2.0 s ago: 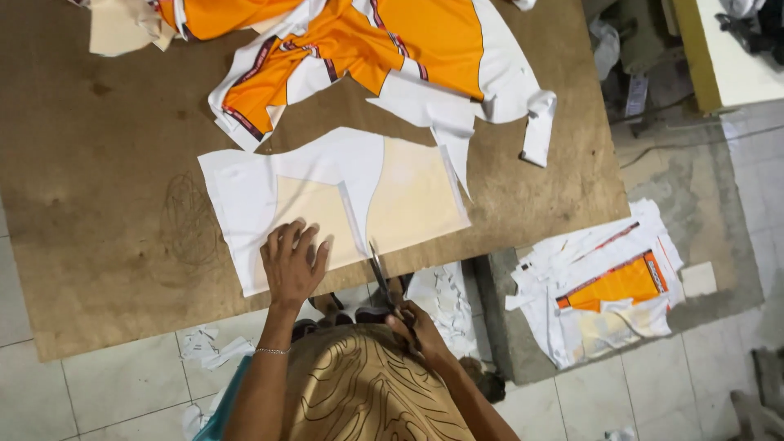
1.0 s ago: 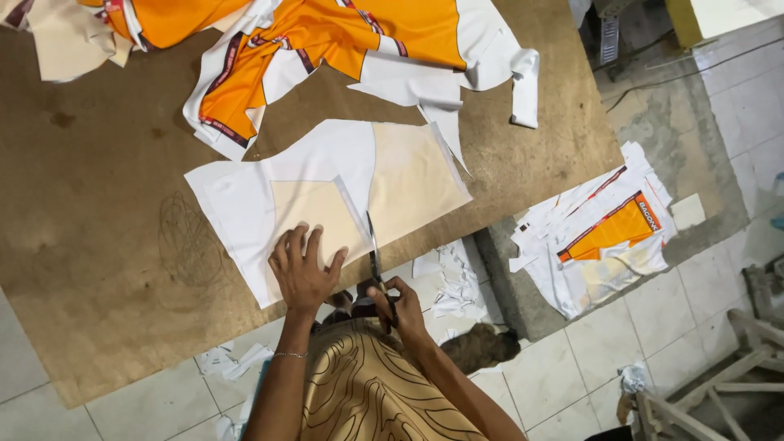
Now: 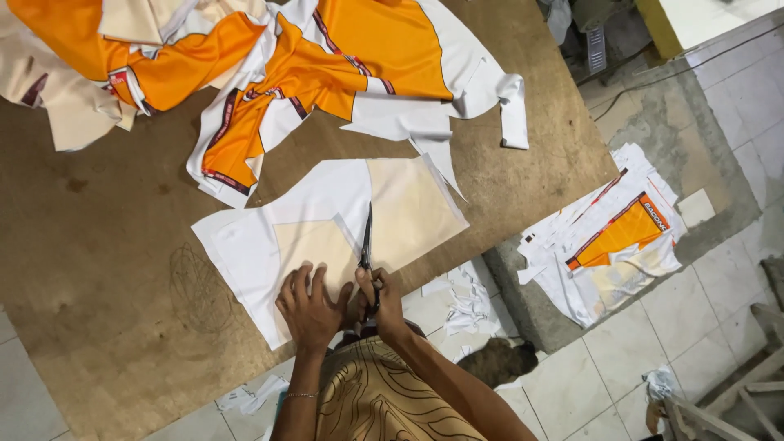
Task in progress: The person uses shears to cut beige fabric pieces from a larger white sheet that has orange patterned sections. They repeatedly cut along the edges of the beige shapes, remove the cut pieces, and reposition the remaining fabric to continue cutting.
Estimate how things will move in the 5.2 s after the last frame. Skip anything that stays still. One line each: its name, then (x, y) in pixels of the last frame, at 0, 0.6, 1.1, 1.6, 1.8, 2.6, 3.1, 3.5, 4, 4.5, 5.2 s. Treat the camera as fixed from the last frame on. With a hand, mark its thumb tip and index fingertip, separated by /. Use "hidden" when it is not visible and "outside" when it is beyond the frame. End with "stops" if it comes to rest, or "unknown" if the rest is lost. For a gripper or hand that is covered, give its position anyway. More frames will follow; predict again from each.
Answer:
black-handled shears: (366, 260) (383, 230) (382, 211) (446, 228) (479, 249) (463, 208) (445, 161) (473, 176) (424, 204) (374, 140) (365, 130)
beige fabric piece: (414, 211) (414, 211) (414, 211) (414, 211) (417, 182) hidden hidden hidden hidden hidden hidden
pointed beige fabric piece with white margin: (314, 266) (314, 266) (314, 266) (314, 266) (314, 266) (323, 260) (324, 255) (340, 237) (332, 270) (334, 273) (330, 268)
left hand: (353, 283)/(323, 267) (350, 284)/(323, 266) (349, 286)/(324, 268) (420, 275)/(410, 241) (454, 222)/(450, 207) (362, 239)/(329, 204) (363, 242)/(333, 207) (354, 240)/(332, 230) (285, 285)/(269, 276) (248, 235)/(245, 230) (238, 230)/(239, 222)
right hand: (354, 266)/(359, 284) (372, 234)/(382, 252) (373, 215)/(389, 236) (432, 236)/(444, 244) (465, 256)/(470, 264) (454, 220)/(466, 219) (446, 172)/(443, 171) (472, 183)/(477, 180) (432, 220)/(435, 211) (379, 168)/(387, 155) (374, 161)/(381, 144)

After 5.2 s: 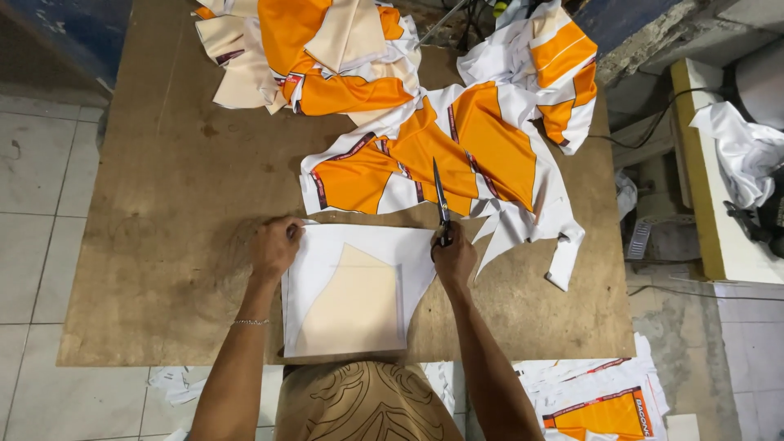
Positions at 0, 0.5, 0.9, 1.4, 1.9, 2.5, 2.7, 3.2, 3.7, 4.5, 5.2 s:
black-handled shears: (442, 208) (439, 201) (444, 251) (432, 404) (422, 366) (418, 345) (416, 344) (417, 325) (414, 309) (449, 265) (435, 257)
pointed beige fabric piece with white margin: (353, 304) (353, 299) (357, 298) (368, 288) (361, 293) stops
left hand: (299, 232)/(303, 226) (301, 224)/(301, 218) (377, 303)/(375, 271) (393, 315)/(390, 279) (395, 318)/(390, 283) (394, 320)/(390, 276) (394, 320)/(386, 276) (395, 324)/(389, 280) (396, 324)/(391, 273) (402, 318)/(391, 277) (412, 306)/(397, 279)
right hand: (437, 235)/(449, 225) (434, 226)/(444, 218) (437, 272)/(451, 267) (420, 423)/(428, 415) (414, 391)/(422, 387) (404, 366)/(418, 364) (402, 367)/(417, 373) (408, 350)/(421, 344) (406, 335)/(416, 329) (465, 301)/(477, 264) (450, 283)/(447, 258)

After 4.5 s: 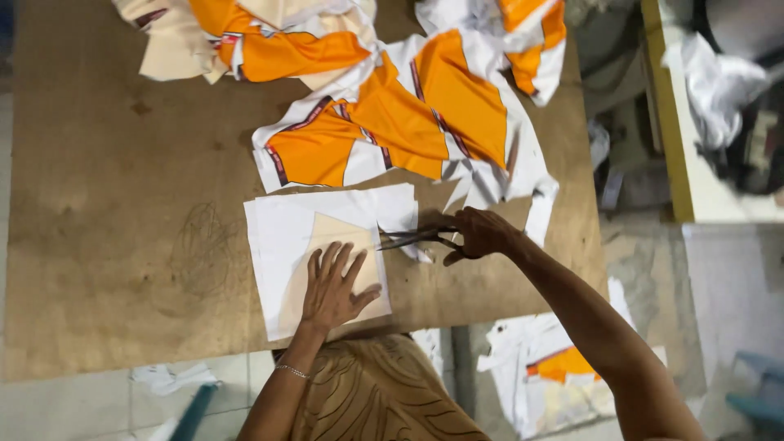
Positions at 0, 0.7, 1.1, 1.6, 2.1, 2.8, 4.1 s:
black-handled shears: (423, 235) (408, 228) (393, 240) (394, 234) (382, 232) (374, 218) (285, 380)
left hand: (379, 294)/(364, 254) (388, 281)/(370, 255) (385, 282)/(369, 255) (383, 281)/(365, 255) (384, 282)/(365, 256) (384, 283)/(366, 256) (267, 325)/(265, 303)
right hand: (441, 270)/(451, 232) (425, 253)/(421, 228) (411, 267)/(414, 242) (405, 255)/(408, 243) (398, 261)/(403, 245) (385, 243)/(390, 220) (267, 400)/(278, 397)

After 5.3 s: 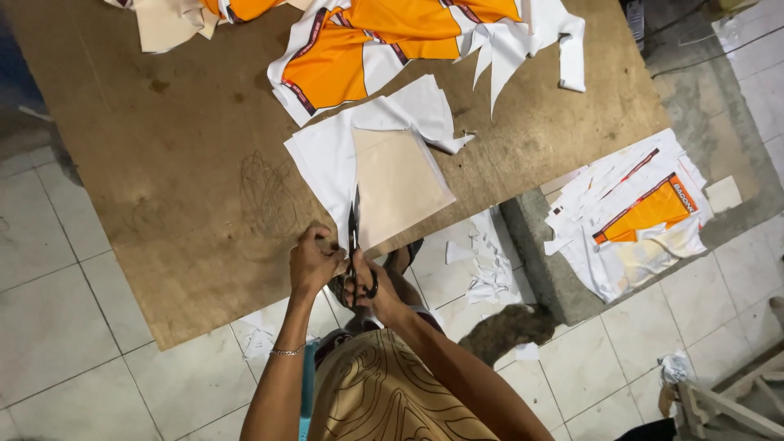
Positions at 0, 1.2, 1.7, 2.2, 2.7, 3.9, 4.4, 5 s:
black-handled shears: (354, 239) (366, 185) (371, 170) (510, 194) (522, 114) (499, 187) (460, 154) (465, 160)
pointed beige fabric piece with white margin: (397, 184) (397, 184) (397, 184) (395, 180) (405, 171) outside hidden hidden
white fabric offcut: (328, 154) (331, 157) (333, 156) (556, 119) hidden hidden hidden hidden
crumpled orange and white fabric sheet: (245, 7) (245, 7) (245, 7) (245, 7) (245, 7) (245, 7) outside outside
left hand: (342, 253)/(330, 237) (336, 256)/(325, 243) (333, 255)/(322, 241) (408, 191)/(387, 165) (424, 181)/(399, 153) outside outside outside
right hand: (354, 248)/(345, 270) (367, 179)/(361, 207) (365, 165)/(368, 189) (531, 180)/(494, 195) (512, 119)/(500, 123) (504, 196)/(492, 189) (446, 182)/(447, 172) (454, 167)/(446, 174)

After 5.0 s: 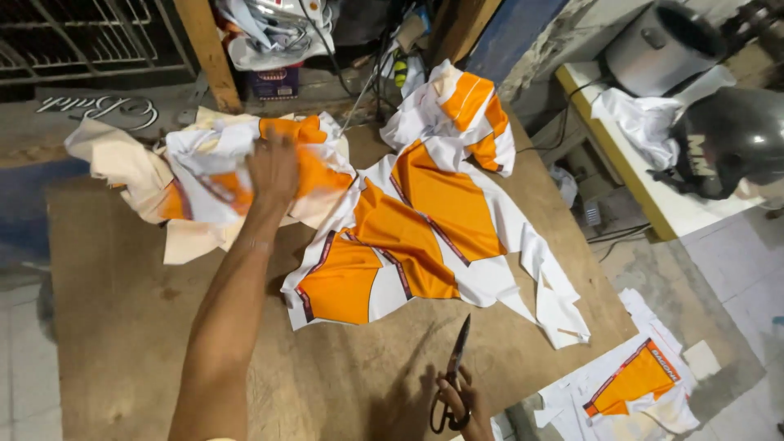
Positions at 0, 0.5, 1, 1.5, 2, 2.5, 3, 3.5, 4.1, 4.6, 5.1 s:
black-handled shears: (452, 371) (500, 342) (566, 246) (574, 279) (522, 346) (458, 380) (545, 293) (553, 291) stops
white sheet with three orange panels: (402, 243) (402, 243) (330, 292) (354, 307) (350, 305) (350, 305) (347, 308) (328, 337) (325, 343) (334, 326) (343, 324)
crumpled orange and white fabric sheet: (263, 172) (463, 108) (465, 179) (465, 179) (465, 179) (465, 179) (465, 179) (466, 176) (471, 147) (490, 117) (463, 148)
left hand: (289, 162)/(289, 138) (443, 92)/(425, 52) (324, 357)/(289, 327) (556, 413)/(544, 371) (551, 440)/(540, 422) (486, 434)/(475, 405) (291, 366)/(270, 352) (311, 407)/(254, 411) (368, 402)/(310, 398) (383, 377)/(334, 359) (341, 399)/(319, 377)
right hand: (441, 379)/(433, 377) (487, 357)/(485, 354) (565, 267)/(571, 255) (576, 299)/(581, 294) (547, 365)/(520, 343) (472, 387)/(484, 378) (533, 307)/(545, 296) (454, 231)/(462, 202) (461, 138)/(479, 112) (470, 120)/(482, 87) (477, 333)/(487, 302)

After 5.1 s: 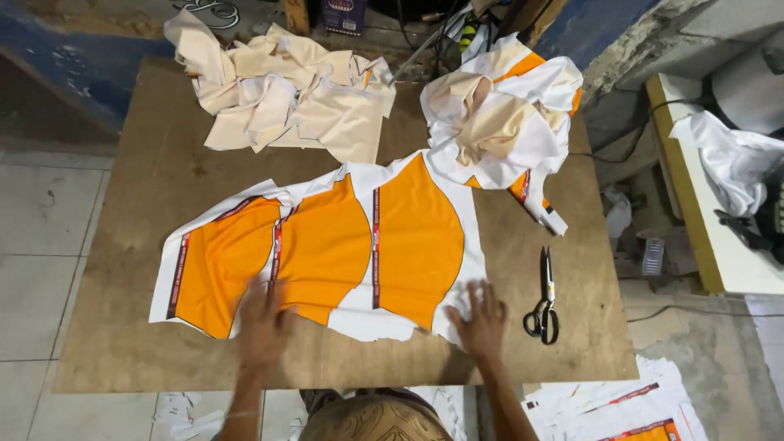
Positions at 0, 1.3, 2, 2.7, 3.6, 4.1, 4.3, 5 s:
white sheet with three orange panels: (325, 251) (322, 191) (329, 224) (307, 277) (301, 270) stops
right hand: (446, 308)/(468, 283) (679, 285)/(657, 254) (499, 317)/(499, 304) (481, 254)/(487, 261) (477, 241)/(483, 231) (475, 217)/(482, 213) (471, 207)/(478, 202) (469, 200)/(476, 193)

